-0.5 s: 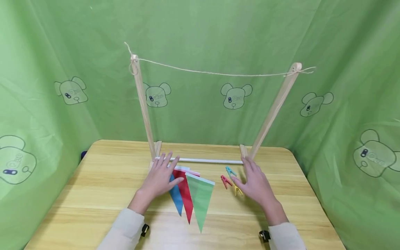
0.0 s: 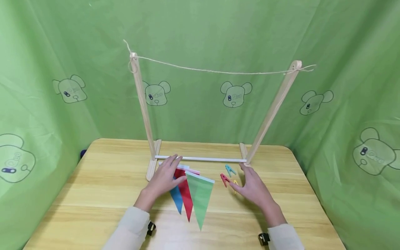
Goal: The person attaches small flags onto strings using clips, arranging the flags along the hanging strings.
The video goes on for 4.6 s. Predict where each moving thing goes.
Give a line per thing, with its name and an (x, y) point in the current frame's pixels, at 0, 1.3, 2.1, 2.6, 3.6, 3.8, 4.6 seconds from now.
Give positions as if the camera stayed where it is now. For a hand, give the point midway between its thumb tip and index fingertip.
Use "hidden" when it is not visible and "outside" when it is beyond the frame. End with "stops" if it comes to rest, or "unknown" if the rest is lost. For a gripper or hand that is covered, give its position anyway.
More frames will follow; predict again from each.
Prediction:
left hand: (195, 166) (200, 170) (200, 173) (200, 174) (199, 176) stops
right hand: (245, 172) (243, 185) (243, 188) (244, 189) (245, 190) (246, 190) (248, 189)

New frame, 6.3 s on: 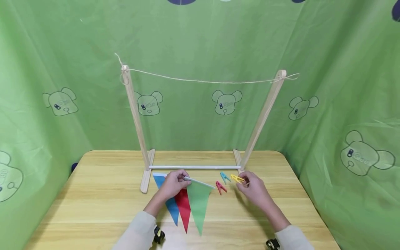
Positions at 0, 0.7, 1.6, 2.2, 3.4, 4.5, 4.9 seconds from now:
green triangular flag: (199, 199) (201, 193) (204, 176) (207, 164) (212, 145) (225, 133) (231, 127)
yellow clothespin: (238, 179) (240, 169) (244, 156) (246, 147) (251, 124) (263, 99) (266, 90)
left hand: (200, 180) (202, 175) (206, 160) (207, 149) (212, 131) (223, 117) (228, 111)
right hand: (248, 180) (250, 170) (255, 157) (256, 147) (263, 125) (275, 98) (279, 90)

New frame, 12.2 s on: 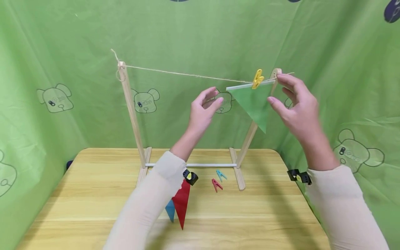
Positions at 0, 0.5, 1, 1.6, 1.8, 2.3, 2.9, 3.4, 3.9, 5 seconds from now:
left hand: (229, 93) (213, 105) (200, 122) (188, 140) (187, 146) (183, 158) (182, 168) (182, 172) (181, 172) (179, 175)
right hand: (282, 90) (278, 106) (266, 123) (253, 141) (250, 147) (242, 159) (233, 172) (230, 179) (227, 185) (225, 188)

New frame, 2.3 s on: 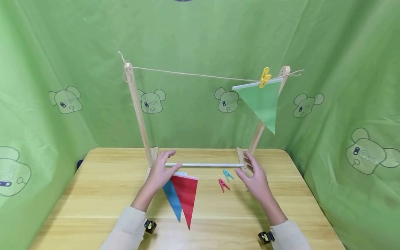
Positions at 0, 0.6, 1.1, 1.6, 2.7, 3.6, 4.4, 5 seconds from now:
left hand: (189, 158) (188, 167) (189, 172) (187, 172) (186, 175) stops
right hand: (249, 159) (240, 172) (237, 179) (234, 186) (231, 188) (233, 188) (235, 188) (236, 182)

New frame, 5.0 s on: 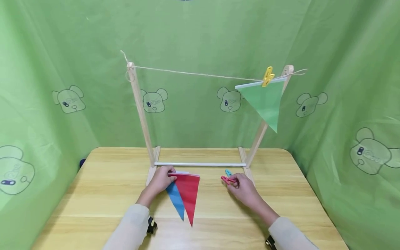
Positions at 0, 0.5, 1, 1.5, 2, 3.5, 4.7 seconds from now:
red triangular flag: (189, 192) (189, 190) (187, 190) (187, 186) (188, 183) (192, 160) (196, 142)
red clothespin: (228, 181) (231, 177) (233, 173) (235, 167) (236, 163) (239, 142) (239, 119)
left hand: (186, 176) (189, 173) (189, 170) (189, 168) (191, 164) (193, 146) (195, 129)
right hand: (238, 182) (241, 178) (243, 174) (245, 168) (246, 164) (250, 143) (251, 120)

